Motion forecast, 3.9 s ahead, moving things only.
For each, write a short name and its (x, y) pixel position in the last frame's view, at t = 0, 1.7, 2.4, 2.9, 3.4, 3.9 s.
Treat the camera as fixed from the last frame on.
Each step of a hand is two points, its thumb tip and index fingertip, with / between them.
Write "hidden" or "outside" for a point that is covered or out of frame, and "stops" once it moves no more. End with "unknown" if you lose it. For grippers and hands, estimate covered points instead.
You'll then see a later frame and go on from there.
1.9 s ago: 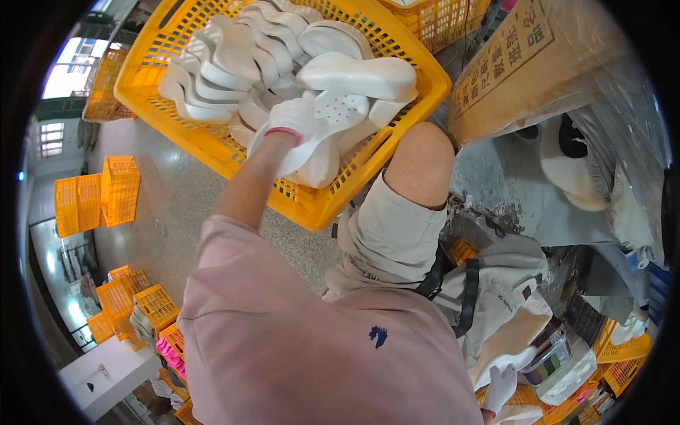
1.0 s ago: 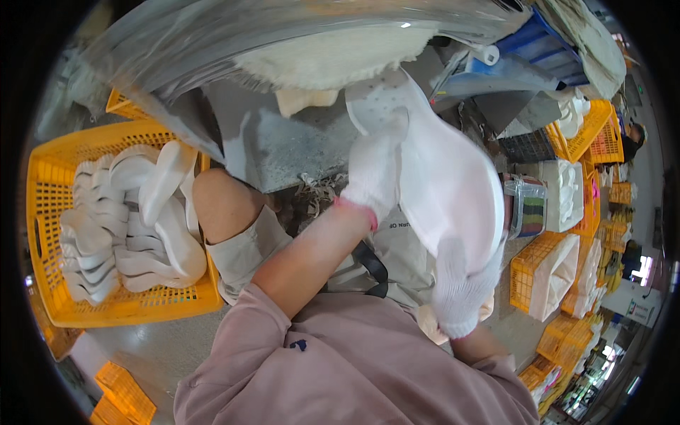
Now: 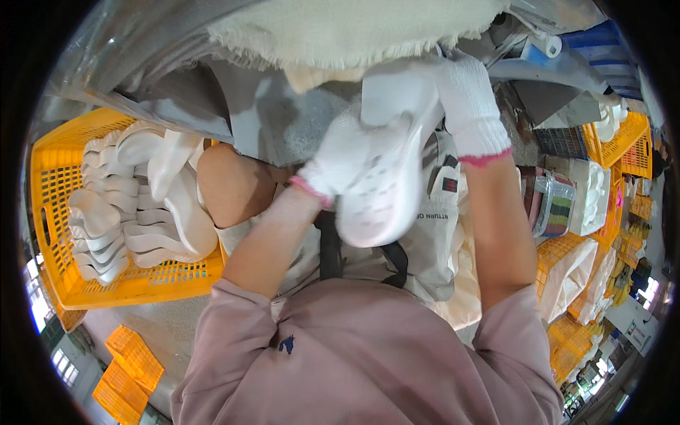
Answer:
white shoe sole: (391, 149) (351, 158) (345, 98) (336, 91) (349, 169) (337, 112)
left hand: (408, 124)/(397, 123) (333, 80)/(385, 91) (329, 74)/(356, 72) (347, 78)/(354, 69) (322, 65)/(359, 66) (314, 55)/(344, 55)
right hand: (424, 75)/(417, 62) (387, 197)/(366, 159) (344, 121)/(358, 115) (333, 114)/(341, 98) (333, 203)/(351, 149) (333, 149)/(357, 114)

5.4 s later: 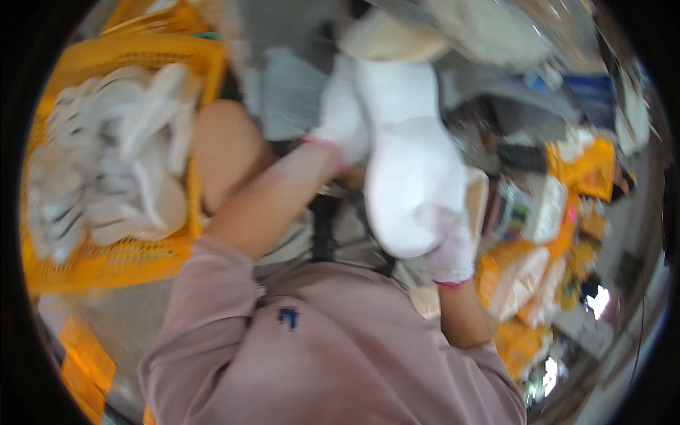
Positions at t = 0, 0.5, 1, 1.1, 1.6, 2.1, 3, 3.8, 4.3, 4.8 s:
white shoe sole: (409, 154) (453, 253) hidden hidden hidden hidden hidden hidden hidden hidden
white shoe sole: (154, 109) (150, 112) (345, 159) (405, 160) (448, 91) (389, 92) (432, 60) (446, 103) (369, 76) (373, 80)
left hand: (347, 61)/(382, 63) (165, 104)/(148, 79) (318, 158)/(303, 133) (382, 144)/(387, 137) (419, 74)/(422, 67) (371, 98)/(336, 72) (389, 65)/(386, 55) (428, 75)/(423, 82) (364, 48)/(372, 48) (362, 61)/(379, 62)
right hand: (434, 225)/(430, 196) (452, 268)/(458, 266) (419, 220)/(437, 177) (450, 209)/(455, 187) (476, 124)/(485, 109) (437, 66)/(436, 66) (455, 85)/(474, 76) (440, 152)/(458, 99) (374, 109)/(377, 89) (369, 105)/(381, 90)

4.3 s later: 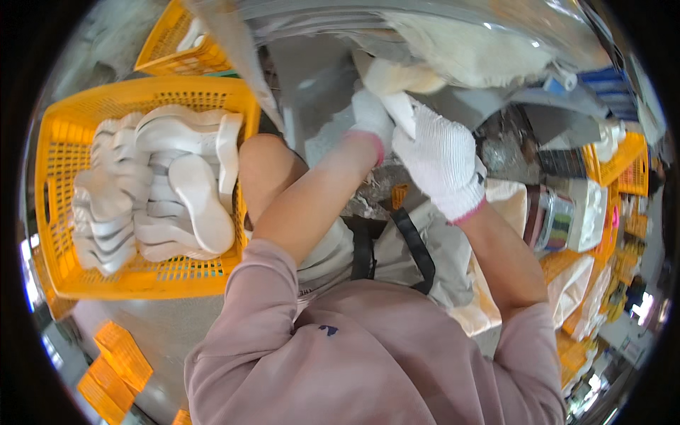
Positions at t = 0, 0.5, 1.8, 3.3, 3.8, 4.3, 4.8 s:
white shoe sole: (395, 106) (400, 109) (412, 176) (401, 126) (419, 167) (421, 157) (509, 208)
left hand: (388, 77)/(397, 75) (389, 89)/(405, 88) (382, 101)/(422, 109) (375, 74)/(410, 85) (367, 108)/(429, 123) (367, 94)/(413, 103) (302, 173)/(294, 169)
right hand: (402, 139)/(403, 119) (398, 135)/(407, 119) (393, 223)/(413, 173) (414, 191)/(405, 159) (440, 244)/(442, 215) (436, 212)/(437, 188) (480, 203)/(483, 184)

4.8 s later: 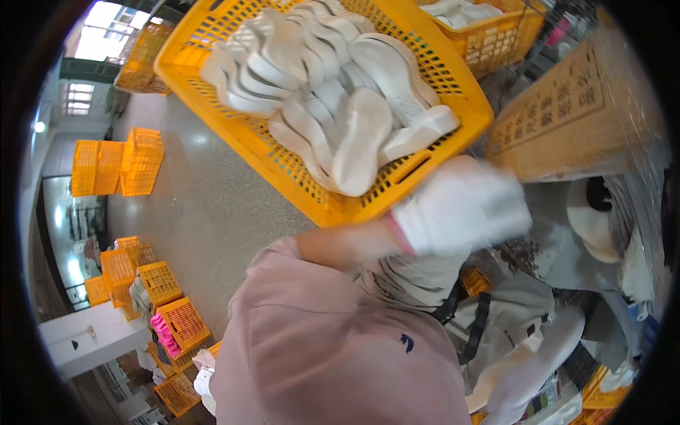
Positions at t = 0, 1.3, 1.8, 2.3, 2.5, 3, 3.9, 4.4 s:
white shoe sole: (419, 134) (418, 136) (489, 127) stops
white shoe sole: (268, 72) (273, 77) (274, 75) (407, 135) (401, 128) (371, 121) (368, 95) (561, 337)
white shoe sole: (255, 85) hidden hidden (413, 156) (410, 153) (423, 127) stops
white shoe sole: (280, 45) (321, 61) (309, 52) stops
left hand: (500, 222)/(492, 210) (264, 32)/(244, 39) (278, 83)/(275, 67) (427, 100)/(433, 78) (391, 124)/(393, 110) (391, 117)/(383, 99) (381, 82)/(393, 73) (544, 300)/(553, 274)
right hand: (529, 336)/(540, 325) (449, 144)/(461, 104) (442, 205)/(466, 168) (459, 301)/(469, 283) (479, 314)/(488, 301) (473, 304)/(479, 289) (473, 309)/(484, 293) (547, 375)/(557, 364)

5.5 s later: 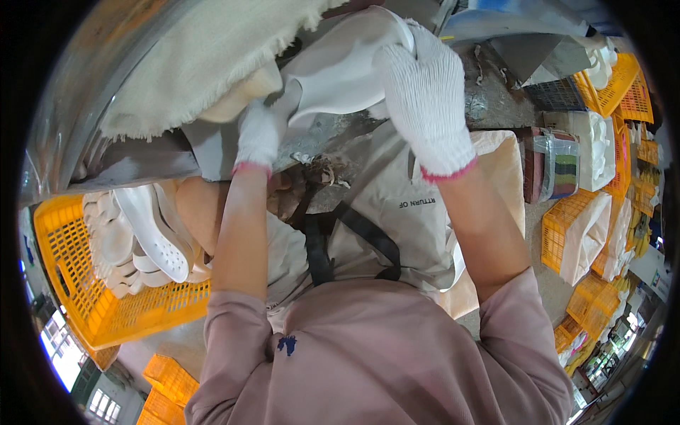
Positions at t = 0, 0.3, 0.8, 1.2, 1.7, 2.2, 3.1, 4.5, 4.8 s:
white shoe sole: (340, 69) (331, 139) (349, 46) (368, 133) (313, 165) (296, 105) (316, 170) (317, 122) (341, 151)
left hand: (301, 89)/(280, 87) (330, 118)/(334, 111) (348, 69)/(329, 54) (365, 93)/(367, 88) (261, 89)/(323, 76) (299, 88)/(299, 79) (301, 102)/(317, 86) (277, 80)/(304, 66) (286, 95)/(316, 78)
right hand: (388, 67)/(385, 57) (351, 54)/(357, 42) (378, 59)/(400, 33) (364, 78)/(388, 49) (340, 208)/(312, 176) (291, 134)/(288, 117) (292, 200)/(302, 162) (305, 191)/(310, 168) (362, 224)/(358, 195)

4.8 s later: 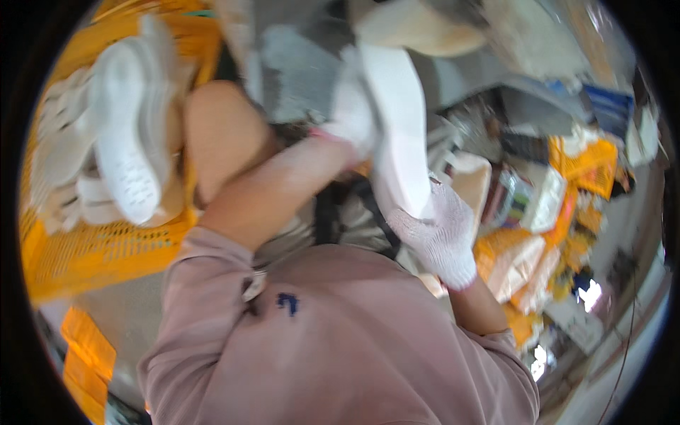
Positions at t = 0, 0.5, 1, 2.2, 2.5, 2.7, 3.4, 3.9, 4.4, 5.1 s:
white shoe sole: (398, 127) (449, 159) hidden hidden hidden hidden hidden hidden hidden hidden
white shoe sole: (122, 130) (122, 130) (117, 174) (483, 116) (428, 57) (385, 97) (414, 55) (461, 97) (387, 77) (397, 123)
white shoe sole: (157, 125) (157, 125) (169, 180) (146, 119) stops
left hand: (352, 53)/(387, 53) (317, 110)/(287, 83) (147, 225)/(132, 182) (450, 60)/(452, 60) (378, 51)/(344, 46) (365, 95)/(338, 69) (362, 45)/(327, 47) (453, 64)/(445, 65) (389, 52)/(383, 41) (372, 30)/(397, 36)
right hand: (411, 198)/(409, 172) (460, 226)/(473, 193) (407, 215)/(420, 163) (482, 178)/(506, 153) (474, 84)/(474, 80) (451, 47)/(446, 55) (464, 60)/(472, 63) (449, 145)/(457, 103) (385, 116)/(395, 107) (372, 146)/(384, 93)

